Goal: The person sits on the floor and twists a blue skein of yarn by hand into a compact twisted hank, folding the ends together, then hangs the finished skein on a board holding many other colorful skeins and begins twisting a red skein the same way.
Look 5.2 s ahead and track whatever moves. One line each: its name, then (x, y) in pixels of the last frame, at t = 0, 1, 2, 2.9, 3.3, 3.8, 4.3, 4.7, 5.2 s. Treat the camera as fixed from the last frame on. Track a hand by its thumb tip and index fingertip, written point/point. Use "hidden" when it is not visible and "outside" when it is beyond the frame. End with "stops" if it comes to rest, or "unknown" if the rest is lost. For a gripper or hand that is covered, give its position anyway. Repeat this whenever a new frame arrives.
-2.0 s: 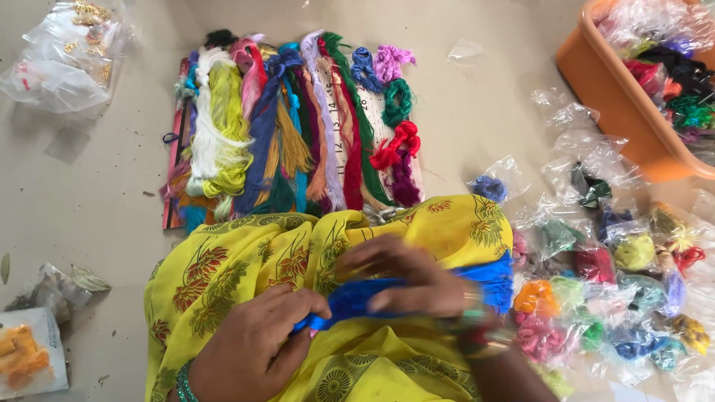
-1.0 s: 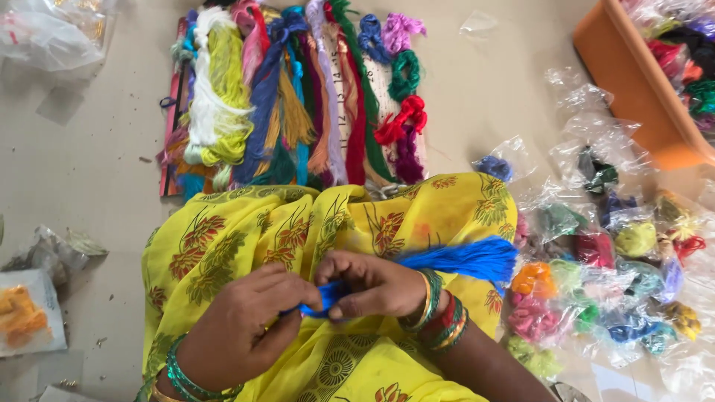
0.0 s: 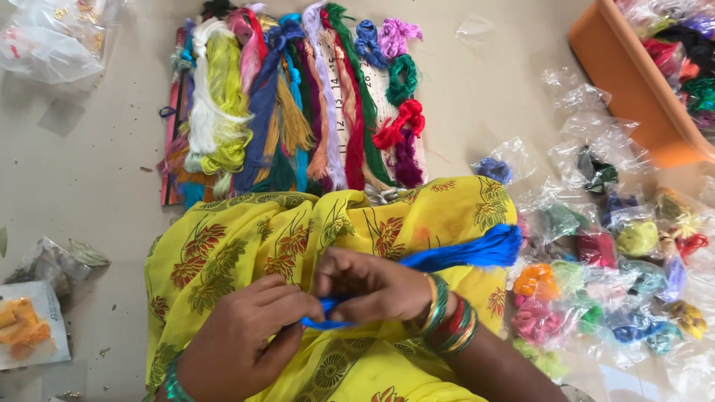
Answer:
bright blue yarn skein: (430, 261) (434, 276) (439, 278) (411, 270) (373, 261) (367, 242) (348, 237) (372, 265) (422, 267)
left hand: (297, 329)/(315, 315) (310, 322)/(322, 299) (304, 314)/(308, 291) (308, 312)/(313, 291) (255, 292)/(258, 274) (260, 273)/(265, 240) (224, 266)/(245, 243) (242, 280)/(263, 253) (237, 294)/(259, 269)
right hand: (339, 321)/(323, 296) (351, 316)/(325, 293) (332, 326)/(307, 303) (322, 318)/(303, 266) (506, 231)/(492, 212) (373, 255)/(381, 203) (440, 225)/(424, 209) (538, 277)/(538, 249) (347, 274)/(337, 254)

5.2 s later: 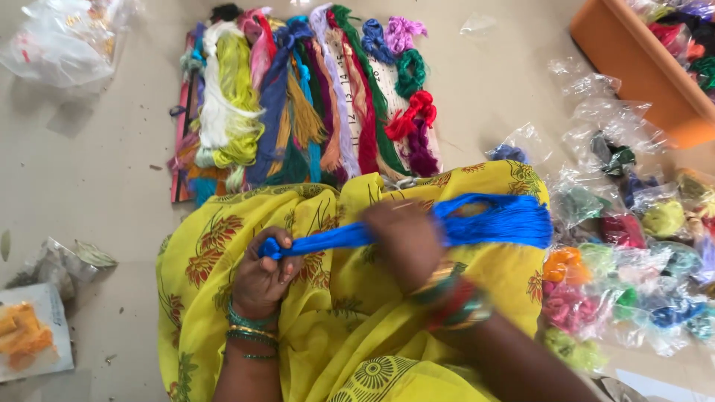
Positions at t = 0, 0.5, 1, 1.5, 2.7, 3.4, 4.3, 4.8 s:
bright blue yarn skein: (456, 229) (406, 249) (360, 234) (406, 247) (408, 236) (411, 223) (403, 214) (399, 233)
left hand: (265, 263)/(285, 242) (279, 255)/(298, 236) (273, 251)/(293, 233) (278, 246)/(298, 228) (285, 246)/(302, 228) (275, 243)/(293, 226) (270, 241)/(291, 224) (275, 246)/(294, 225)
right hand: (377, 243)/(367, 221) (563, 245)/(560, 210) (380, 245)/(362, 221) (546, 245)/(542, 218) (495, 226)/(476, 184) (558, 225)/(548, 219) (512, 207)/(493, 187) (431, 232)/(429, 185)

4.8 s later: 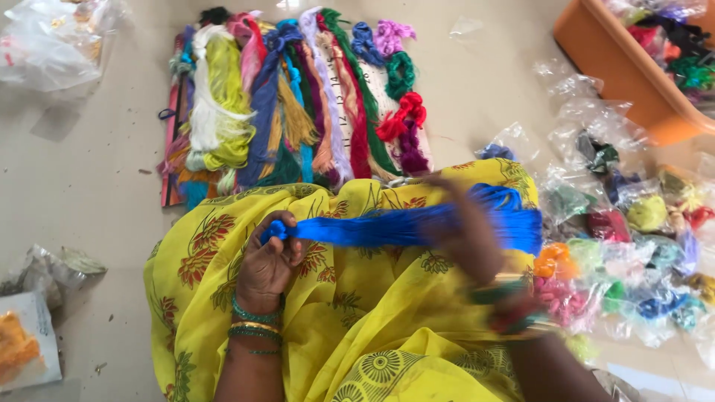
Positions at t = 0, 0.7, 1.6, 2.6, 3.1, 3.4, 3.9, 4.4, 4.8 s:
bright blue yarn skein: (397, 229) (409, 225) (384, 208) (365, 227) (398, 232) (430, 224) (391, 212) (398, 232) (339, 239)
left hand: (272, 241)/(292, 221) (257, 239)/(277, 220) (260, 241)/(279, 222) (267, 249)/(288, 229) (263, 245)/(283, 226) (266, 244)/(286, 225) (258, 243)/(278, 224) (266, 252)/(286, 231) (259, 255)/(279, 235)
right hand: (427, 229)/(426, 182) (535, 221)/(530, 203) (428, 217)/(411, 196) (393, 242)/(371, 224) (548, 228)/(548, 195) (347, 243)/(328, 192) (507, 203)/(497, 182) (475, 214)/(473, 167) (352, 257)/(331, 241)

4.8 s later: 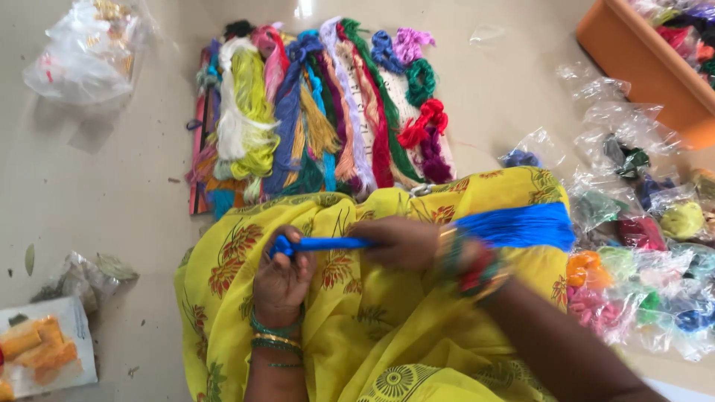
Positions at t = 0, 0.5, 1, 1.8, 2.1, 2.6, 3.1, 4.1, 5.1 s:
bright blue yarn skein: (355, 242) (413, 237) (392, 255) (358, 256) (410, 218) (403, 223) (395, 227) (403, 248) (401, 254)
left hand: (278, 258)/(296, 238) (302, 256)/(308, 242) (526, 287)/(514, 226) (440, 242)/(454, 241) (413, 224)/(429, 235) (412, 234)/(429, 243) (409, 239)/(419, 245) (426, 283)/(421, 260) (418, 273)/(423, 247)
right hand: (368, 260)/(348, 245) (544, 230)/(530, 226) (552, 258)/(519, 239) (457, 231)/(448, 224) (426, 206)/(419, 181) (428, 250)/(422, 236) (436, 252)/(432, 242) (432, 284)/(403, 258) (432, 269)/(435, 252)

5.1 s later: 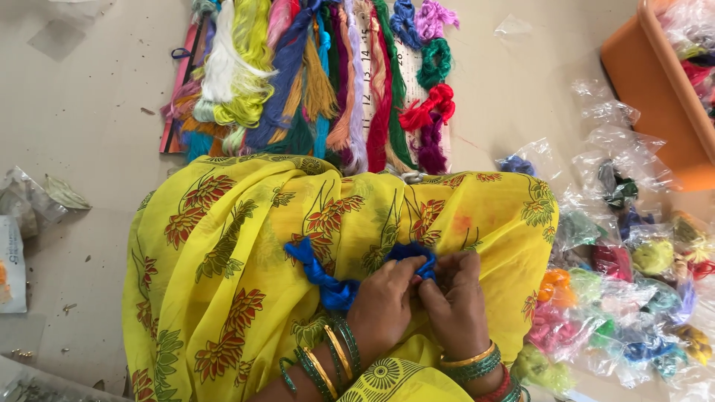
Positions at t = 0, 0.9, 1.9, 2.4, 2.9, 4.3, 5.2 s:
bright blue yarn skein: (397, 259) (339, 290) (408, 290) (403, 260) (398, 254) (447, 292) (470, 274)
left hand: (412, 283)/(422, 257) (412, 279)/(420, 249) (409, 295)/(420, 297) (397, 262)/(408, 264) (398, 259)/(406, 260) (434, 308)/(431, 298) (413, 289)/(409, 270)
right hand: (425, 280)/(432, 263) (425, 280)/(420, 258) (430, 284)/(431, 273) (409, 286)/(412, 258) (413, 270)/(416, 256) (517, 300)/(519, 292) (537, 302)/(520, 263)

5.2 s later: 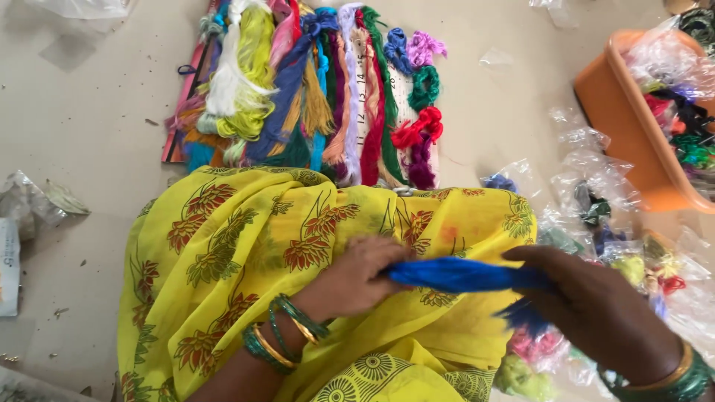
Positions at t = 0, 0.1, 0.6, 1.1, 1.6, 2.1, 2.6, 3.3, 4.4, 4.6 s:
bright blue yarn skein: (458, 275) (460, 274) (389, 263) (405, 270) (394, 289) (388, 279) (387, 281) (387, 280) (391, 282) (392, 283)
left hand: (404, 289)/(401, 271) (408, 293)/(403, 281) (397, 239)/(415, 238) (418, 328)/(422, 324) (404, 327)/(410, 323) (387, 307)/(403, 292) (386, 301)/(383, 283) (380, 284)/(386, 273) (381, 277)/(393, 288) (383, 279)/(395, 285)
right hand: (521, 301)/(504, 265) (536, 290)/(526, 254) (444, 337)/(428, 313) (419, 302)/(398, 280) (410, 320)/(381, 277) (402, 306)/(391, 259) (402, 301)/(388, 267) (411, 287)/(405, 264) (408, 292)/(407, 264) (406, 295)/(408, 269)

